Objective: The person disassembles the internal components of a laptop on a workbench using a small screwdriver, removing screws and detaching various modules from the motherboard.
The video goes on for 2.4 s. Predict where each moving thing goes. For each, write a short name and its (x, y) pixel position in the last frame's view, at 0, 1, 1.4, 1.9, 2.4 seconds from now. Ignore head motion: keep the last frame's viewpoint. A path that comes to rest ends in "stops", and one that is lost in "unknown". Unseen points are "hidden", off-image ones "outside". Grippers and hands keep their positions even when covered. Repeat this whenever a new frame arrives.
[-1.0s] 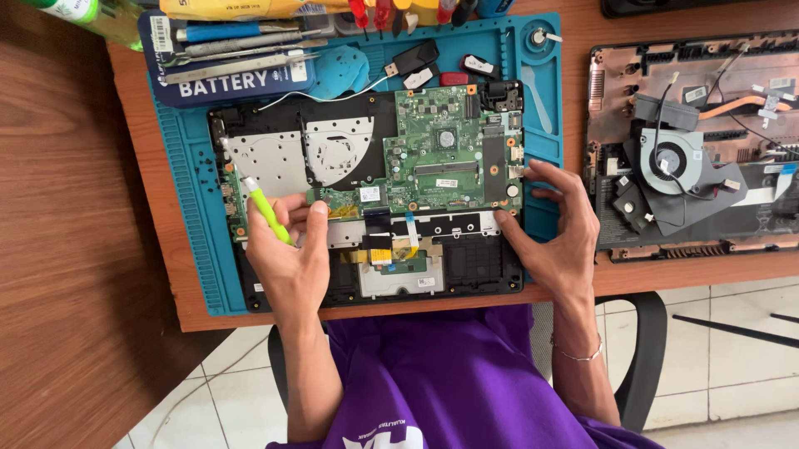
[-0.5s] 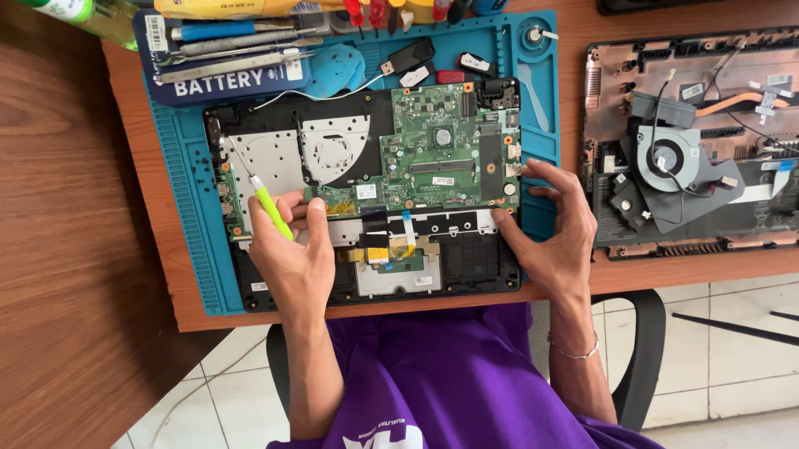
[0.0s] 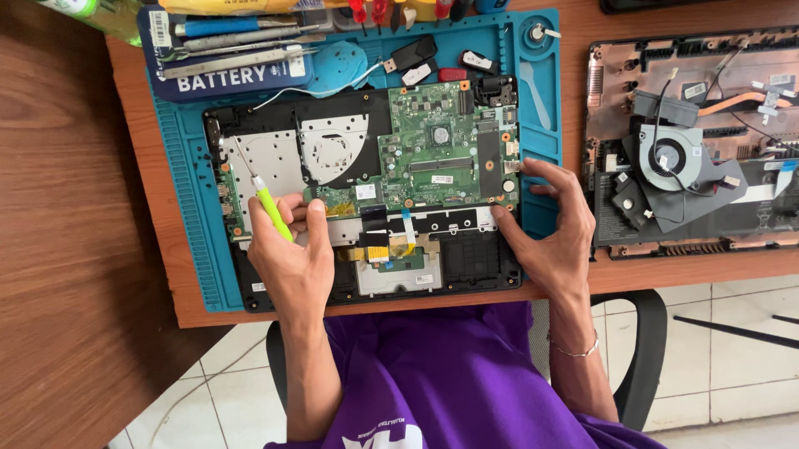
lime green screwdriver: (265, 196) (271, 197) (277, 199) (279, 200) (288, 206)

